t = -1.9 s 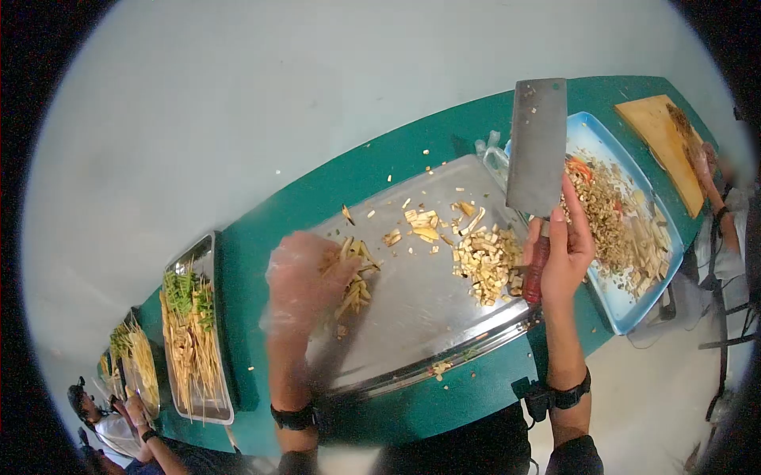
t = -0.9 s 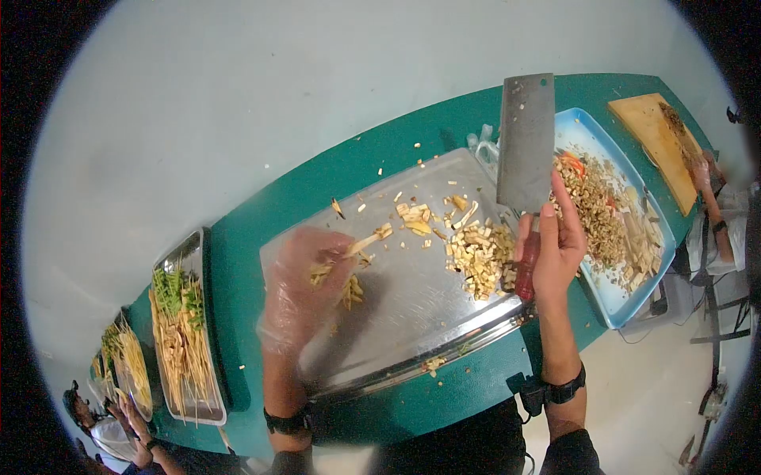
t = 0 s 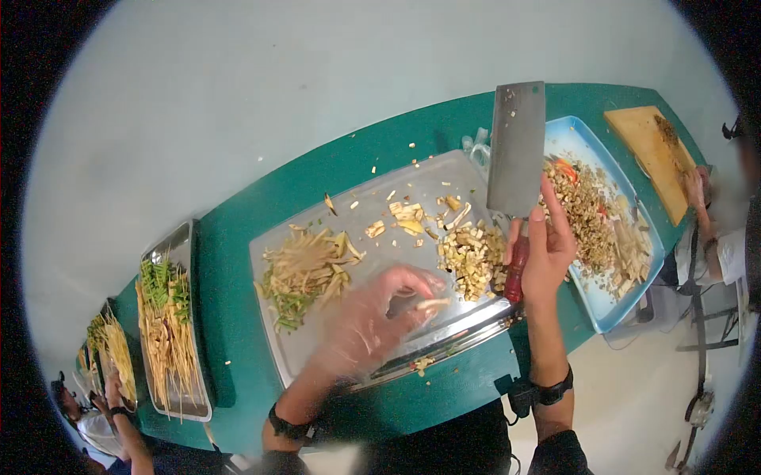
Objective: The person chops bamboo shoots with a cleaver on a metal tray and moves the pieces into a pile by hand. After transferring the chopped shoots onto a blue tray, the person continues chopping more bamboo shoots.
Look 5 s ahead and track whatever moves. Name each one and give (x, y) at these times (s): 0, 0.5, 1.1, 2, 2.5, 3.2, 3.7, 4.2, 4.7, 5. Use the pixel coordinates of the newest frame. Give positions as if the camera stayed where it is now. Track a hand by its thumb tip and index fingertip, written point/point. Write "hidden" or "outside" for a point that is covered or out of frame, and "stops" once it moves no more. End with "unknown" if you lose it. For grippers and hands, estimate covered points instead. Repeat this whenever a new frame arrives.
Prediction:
cleaver with red handle: (516, 169) (513, 170) (508, 184) (439, 267) (436, 240) (436, 270) (425, 245) (429, 270) (436, 259) (430, 271)
long pale bamboo shoot strip: (430, 304) (414, 307) (427, 306) hidden hidden hidden hidden hidden (416, 304) (414, 305)
left hand: (428, 313)/(423, 294) (402, 315)/(407, 294) (431, 314)/(429, 297) (430, 310)/(426, 304) (426, 311)/(424, 301) (421, 309)/(417, 302) (420, 310)/(417, 301) (420, 309)/(415, 304) (418, 311)/(414, 300) (411, 313)/(407, 302)
right hand: (534, 210)/(540, 177) (530, 210)/(536, 177) (526, 237)/(532, 200) (467, 324)/(464, 284) (457, 297)/(456, 255) (464, 334)/(459, 296) (445, 303)/(439, 266) (457, 331)/(452, 293) (458, 321)/(457, 280) (457, 337)/(456, 297)

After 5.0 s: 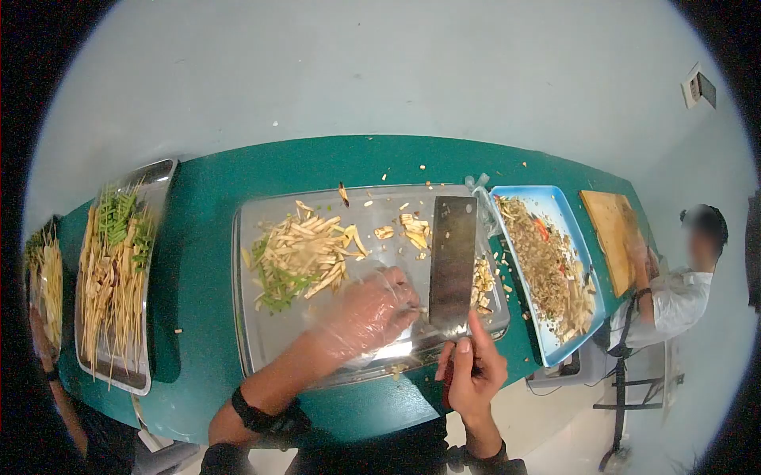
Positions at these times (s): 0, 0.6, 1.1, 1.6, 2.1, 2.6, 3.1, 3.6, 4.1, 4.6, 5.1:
cleaver with red handle: (451, 281) (450, 265) (440, 285) (433, 260) (452, 283) (423, 273) (442, 271) (421, 270) (435, 268) (426, 272) (412, 275)
long pale bamboo shoot strip: (417, 310) hidden hidden hidden (406, 314) stops
left hand: (413, 317)/(410, 306) (412, 317)/(410, 308) (408, 319)/(402, 311) (406, 320)/(403, 311) (403, 322)/(399, 309) (399, 320)/(399, 312) (400, 320)/(399, 308) (397, 322)/(397, 314) (395, 319)/(393, 309) (385, 316)/(382, 311) (386, 316)/(383, 310)
right hand: (463, 342)/(469, 308) (454, 323)/(461, 288) (449, 345)/(455, 311) (442, 314)/(446, 280) (465, 343)/(471, 309) (440, 327)/(441, 292) (456, 332)/(461, 295) (435, 322)/(436, 287) (452, 330)/(457, 292) (440, 327)/(440, 290) (439, 329)/(439, 291)

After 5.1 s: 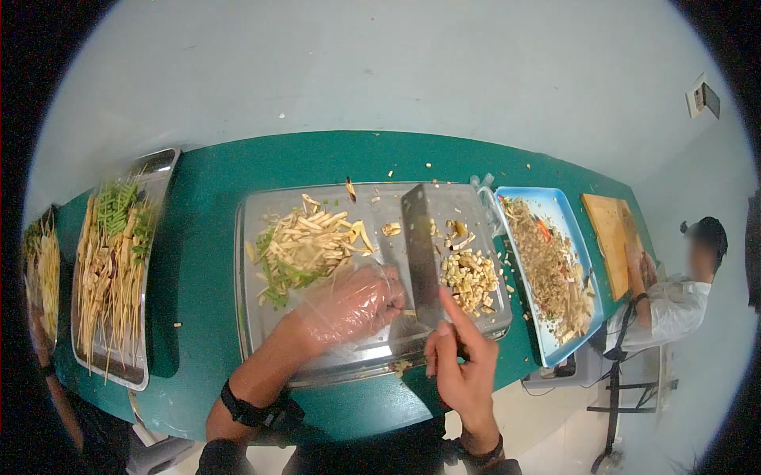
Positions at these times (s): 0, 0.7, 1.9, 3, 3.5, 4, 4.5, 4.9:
cleaver with red handle: (422, 272) (422, 268) (527, 196) (545, 207) (550, 209) stops
pile of diced bamboo shoots: (470, 280) (470, 280) (470, 280) (521, 283) (508, 285) (504, 285) (489, 281) (477, 278)
left hand: (393, 313)/(390, 307) (396, 316)/(399, 308) (415, 323)/(430, 293) (486, 327)/(482, 256) (501, 305)/(500, 271) (504, 300)/(509, 270) (496, 295)/(494, 279) (446, 236)/(449, 220)
right hand: (447, 326)/(448, 289) (436, 328)/(438, 289) (542, 226)/(545, 205) (555, 235)/(559, 215) (561, 237)/(564, 218) stops

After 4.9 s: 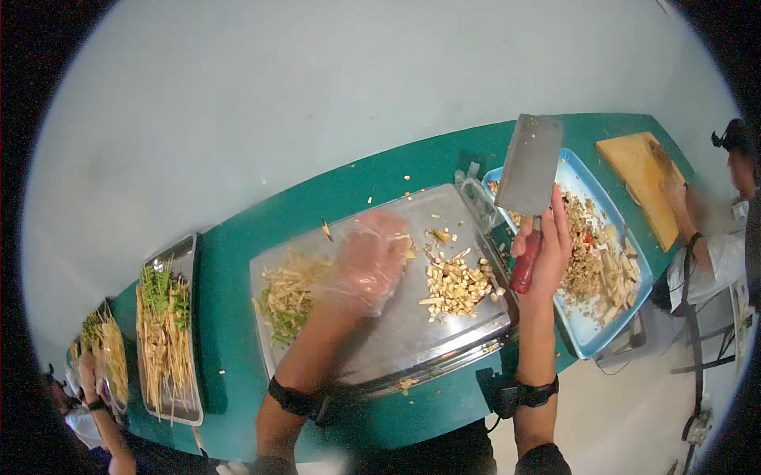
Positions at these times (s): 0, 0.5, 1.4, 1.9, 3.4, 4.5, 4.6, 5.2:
cleaver with red handle: (528, 183) (526, 184) (522, 184) (512, 183) (398, 290) (391, 260) (401, 265) (395, 289)
short pale bamboo shoot chunk: hidden (385, 239) (410, 276) (388, 325) (402, 320) stops
left hand: (410, 251)/(411, 233) (388, 248)/(387, 233) (406, 286)/(401, 270) (385, 336)/(386, 312) (396, 335)/(392, 319) stops
right hand: (547, 211)/(551, 187) (544, 210)/(548, 186) (542, 210)/(545, 185) (531, 211)/(535, 184) (421, 346)/(419, 309) (408, 304)/(408, 268) (419, 315)/(419, 279) (419, 342)/(417, 308)

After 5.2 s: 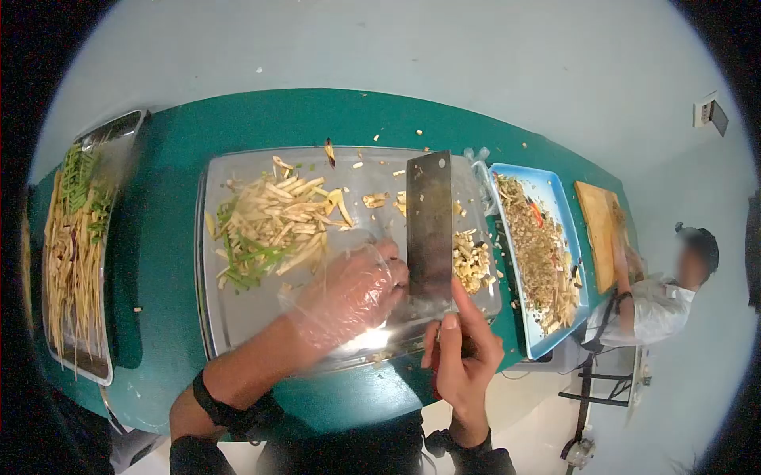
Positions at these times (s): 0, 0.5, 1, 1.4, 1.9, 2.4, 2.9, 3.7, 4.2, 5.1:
cleaver with red handle: (429, 252) (429, 230) (452, 247) (431, 250) (422, 239) (484, 216) (534, 243) (529, 237) (536, 242) (534, 241)
left hand: (396, 297)/(395, 286) (386, 297)/(388, 284) (393, 293)/(392, 278) (393, 291)/(390, 282) (388, 295)/(389, 286) (393, 294)/(392, 285) (416, 301)/(419, 279) (499, 232)/(499, 229) (491, 261)/(487, 255) (392, 199)/(386, 186)
right hand: (446, 319)/(451, 281) (440, 289)/(444, 250) (463, 316)/(470, 278) (442, 325)/(447, 284) (434, 309)/(439, 267) (492, 276)/(506, 240) (544, 294)/(548, 263) stops

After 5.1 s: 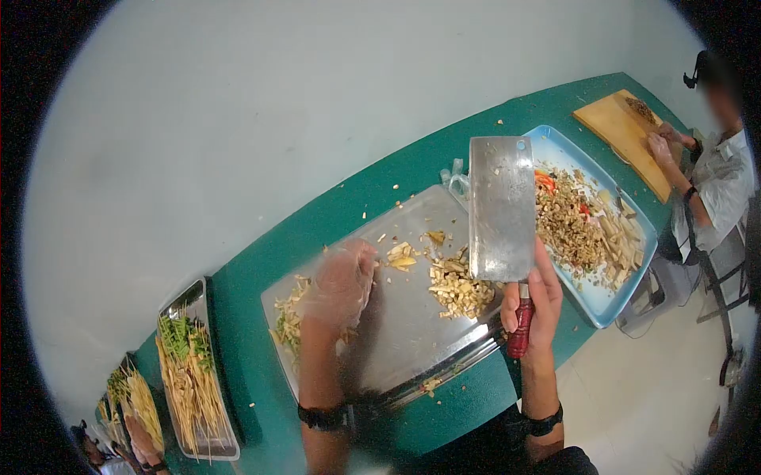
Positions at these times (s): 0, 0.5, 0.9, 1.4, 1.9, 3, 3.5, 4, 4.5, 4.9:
cleaver with red handle: (503, 227) (501, 226) (501, 226) (500, 227) (500, 228) (526, 195) (536, 198) (507, 229) (431, 295) (436, 296)
yellow bamboo shoot piece: (403, 261) (406, 261) (401, 257) (404, 243) (418, 300) (415, 322) (419, 325) (423, 328) (425, 331) hidden
left hand: (374, 264)/(368, 257) (405, 269)/(403, 250) (397, 266)/(401, 242) (404, 254)/(403, 237) (409, 304)/(414, 291) (410, 337)/(411, 314) (455, 320)/(464, 295) (405, 337)/(405, 327) (414, 343)/(409, 325) (413, 337)/(406, 325)
right hand: (534, 272)/(532, 236) (531, 270)/(529, 236) (531, 271)/(530, 236) (532, 271)/(530, 236) (529, 272)/(529, 238) (541, 240)/(522, 208) (540, 264)/(529, 211) (549, 278)/(538, 234) (473, 339)/(465, 308) (474, 340)/(466, 307)

